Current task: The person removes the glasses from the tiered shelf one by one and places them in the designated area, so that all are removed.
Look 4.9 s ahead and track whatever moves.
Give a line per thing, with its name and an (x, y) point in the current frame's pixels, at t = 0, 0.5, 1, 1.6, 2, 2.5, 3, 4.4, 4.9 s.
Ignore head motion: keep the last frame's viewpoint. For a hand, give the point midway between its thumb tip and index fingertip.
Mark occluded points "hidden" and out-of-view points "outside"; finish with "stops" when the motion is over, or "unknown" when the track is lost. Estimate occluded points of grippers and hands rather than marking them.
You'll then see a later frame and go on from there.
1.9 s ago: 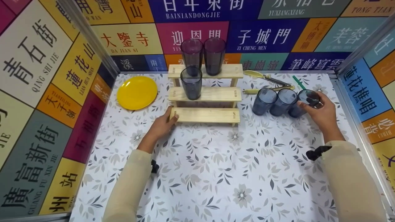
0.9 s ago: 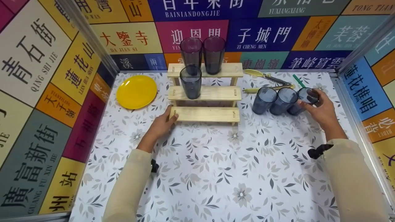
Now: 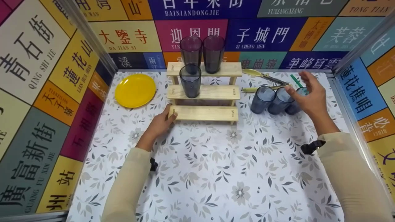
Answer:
blue-grey translucent glass: (191, 81) (191, 81) (191, 81) (191, 81) (191, 81) (191, 81) (191, 81) (206, 82) (220, 83)
right hand: (298, 76) (268, 74) (242, 78) (218, 81) (206, 79) (195, 75) (192, 72) (205, 74) (219, 75)

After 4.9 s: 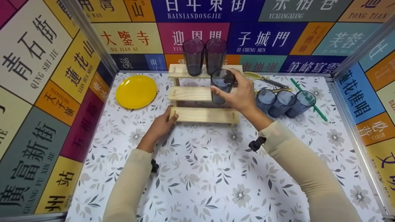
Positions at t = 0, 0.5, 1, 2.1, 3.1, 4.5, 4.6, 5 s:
blue-grey translucent glass: (221, 86) (239, 88) (251, 92) (262, 110) (266, 118) (261, 121) stops
right hand: (221, 77) (240, 79) (252, 82) (264, 102) (269, 111) (275, 89) (273, 85) (260, 74)

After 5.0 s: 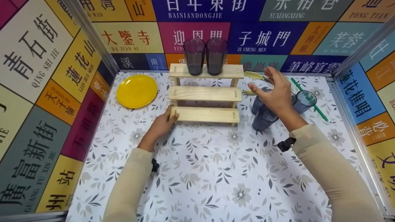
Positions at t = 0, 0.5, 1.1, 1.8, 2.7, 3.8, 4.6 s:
dark tinted translucent glass: (216, 56) (216, 56) (216, 56) (215, 56) (215, 55) (225, 58) (243, 66)
right hand: (261, 73) (244, 64) (229, 53) (219, 45) (217, 43) (225, 48) (244, 55)

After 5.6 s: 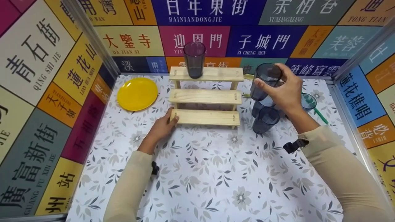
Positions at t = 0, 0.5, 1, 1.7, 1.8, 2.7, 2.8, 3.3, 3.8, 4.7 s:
dark tinted translucent glass: (265, 81) (278, 89) (293, 98) (305, 106) (305, 107) (295, 122) (294, 123) (291, 124) (290, 122) (288, 122)
right hand: (266, 72) (278, 79) (290, 87) (301, 94) (302, 96) (292, 113) stops

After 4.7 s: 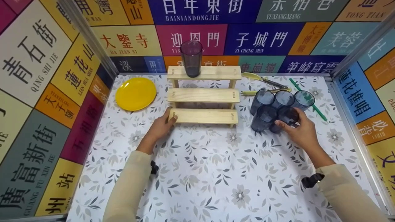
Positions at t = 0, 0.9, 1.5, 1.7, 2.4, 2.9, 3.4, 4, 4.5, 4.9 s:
right hand: (288, 112) (291, 92) (270, 79) (263, 76) (238, 66) (219, 61) (205, 57) (194, 52) (193, 47) (192, 46)

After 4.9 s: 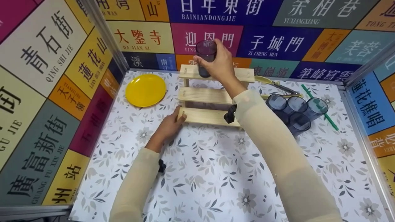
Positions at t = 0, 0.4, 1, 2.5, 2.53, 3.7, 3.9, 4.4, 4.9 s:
dark tinted translucent glass: (206, 58) (206, 58) (210, 56) (246, 64) (246, 64) (280, 77) (284, 80) (297, 87) (307, 93)
right hand: (207, 46) (206, 47) (210, 45) (247, 53) (248, 53) (282, 67) (287, 69) (301, 76) (311, 83)

